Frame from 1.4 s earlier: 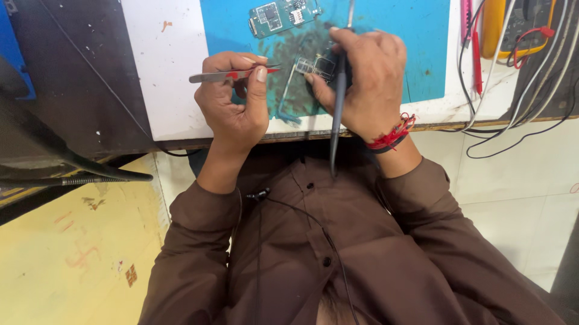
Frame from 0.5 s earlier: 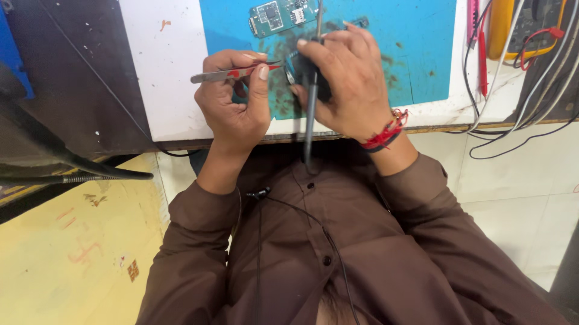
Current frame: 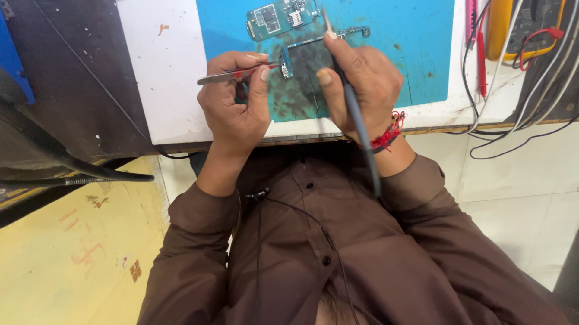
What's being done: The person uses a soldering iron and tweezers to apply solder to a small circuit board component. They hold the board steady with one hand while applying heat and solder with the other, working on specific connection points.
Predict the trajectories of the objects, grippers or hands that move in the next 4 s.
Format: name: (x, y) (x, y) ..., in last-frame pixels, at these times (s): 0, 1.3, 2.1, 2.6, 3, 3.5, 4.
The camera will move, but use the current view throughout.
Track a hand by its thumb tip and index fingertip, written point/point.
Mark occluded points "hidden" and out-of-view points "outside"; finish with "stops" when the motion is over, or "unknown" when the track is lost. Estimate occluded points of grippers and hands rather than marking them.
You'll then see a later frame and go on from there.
red-handled metal tweezers: (237, 74) (253, 76) (246, 77) (246, 77) (246, 78) (243, 77) (252, 81)
gray soldering iron: (351, 101) (344, 126) stops
left hand: (263, 67)/(252, 59) (277, 68)/(269, 66) (271, 68)/(264, 68) (272, 67)/(264, 67) (272, 69)/(264, 69) (270, 68)/(264, 67) (278, 71)/(270, 72)
right hand: (320, 67)/(330, 37) (307, 99)/(320, 90) stops

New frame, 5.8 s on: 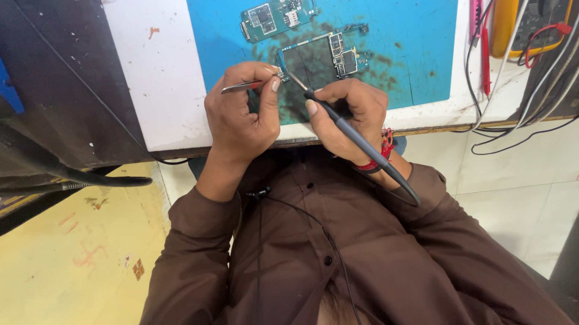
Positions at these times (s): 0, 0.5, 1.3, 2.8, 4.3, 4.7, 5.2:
red-handled metal tweezers: (248, 86) (248, 89) (249, 91) (233, 71) (240, 72) (240, 71) (227, 66)
gray soldering iron: (346, 129) (346, 132) (347, 129) (334, 111) (333, 111) (329, 113) (363, 113)
left hand: (274, 76)/(266, 74) (274, 77)/(261, 69) (276, 79)/(263, 78) (254, 76)/(230, 60) (262, 77)/(235, 59) (261, 78)/(237, 60) (234, 65)/(213, 55)
right hand: (312, 102)/(322, 94) (311, 108)/(324, 99) (315, 102)/(324, 93) (300, 96)/(318, 65) (299, 90)/(320, 67) (297, 94)/(310, 73) (331, 91)/(346, 73)

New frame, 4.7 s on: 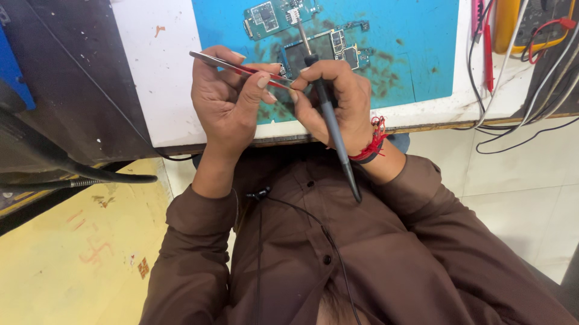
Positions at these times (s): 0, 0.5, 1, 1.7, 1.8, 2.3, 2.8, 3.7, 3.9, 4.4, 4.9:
red-handled metal tweezers: (240, 70) (227, 65) (240, 69) (231, 67) (230, 66) (238, 77) (227, 70) (231, 72) stops
gray soldering iron: (327, 110) (361, 111) (384, 103) (389, 93) (390, 93) (395, 92) (385, 113) (344, 124) stops
left hand: (261, 76)/(238, 58) (234, 63)/(214, 54) (261, 72)/(237, 59) (251, 67)/(227, 58) (249, 65)/(226, 57) (264, 73)/(251, 55) (261, 70)/(247, 56) (263, 67)/(251, 64) stops
right hand: (296, 92)/(309, 71) (330, 89)/(344, 71) (339, 99)/(368, 69) (346, 96)/(384, 53) (347, 95)/(384, 52) (348, 83)/(387, 46) (355, 85)/(366, 74) (304, 98)/(313, 91) stops

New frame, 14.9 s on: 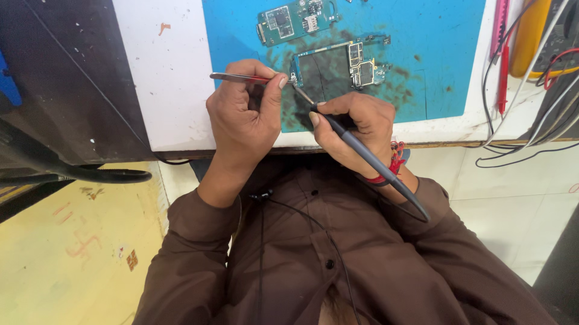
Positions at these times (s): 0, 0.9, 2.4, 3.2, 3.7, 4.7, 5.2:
red-handled metal tweezers: (247, 78) (248, 78) (248, 73) (215, 91) (219, 95) (266, 83) (275, 88)
gray soldering iron: (356, 144) (356, 144) (356, 145) (322, 131) (341, 141) (379, 139) (373, 146)
narrow U-shaped phone circuit board: (353, 51) (353, 51) (353, 51) (358, 57) (315, 44) (285, 22) (285, 22)
left hand: (282, 76)/(268, 72) (282, 75)/(269, 73) (282, 74)/(268, 73) (236, 83)/(223, 75) (242, 87)/(228, 79) (300, 82)/(293, 74) (305, 83)/(298, 80)
right hand: (314, 114)/(324, 110) (316, 112)/(325, 109) (319, 115)/(327, 111) (299, 97)/(314, 71) (317, 118)/(310, 106) (350, 106)/(360, 92) (341, 113)/(352, 109)

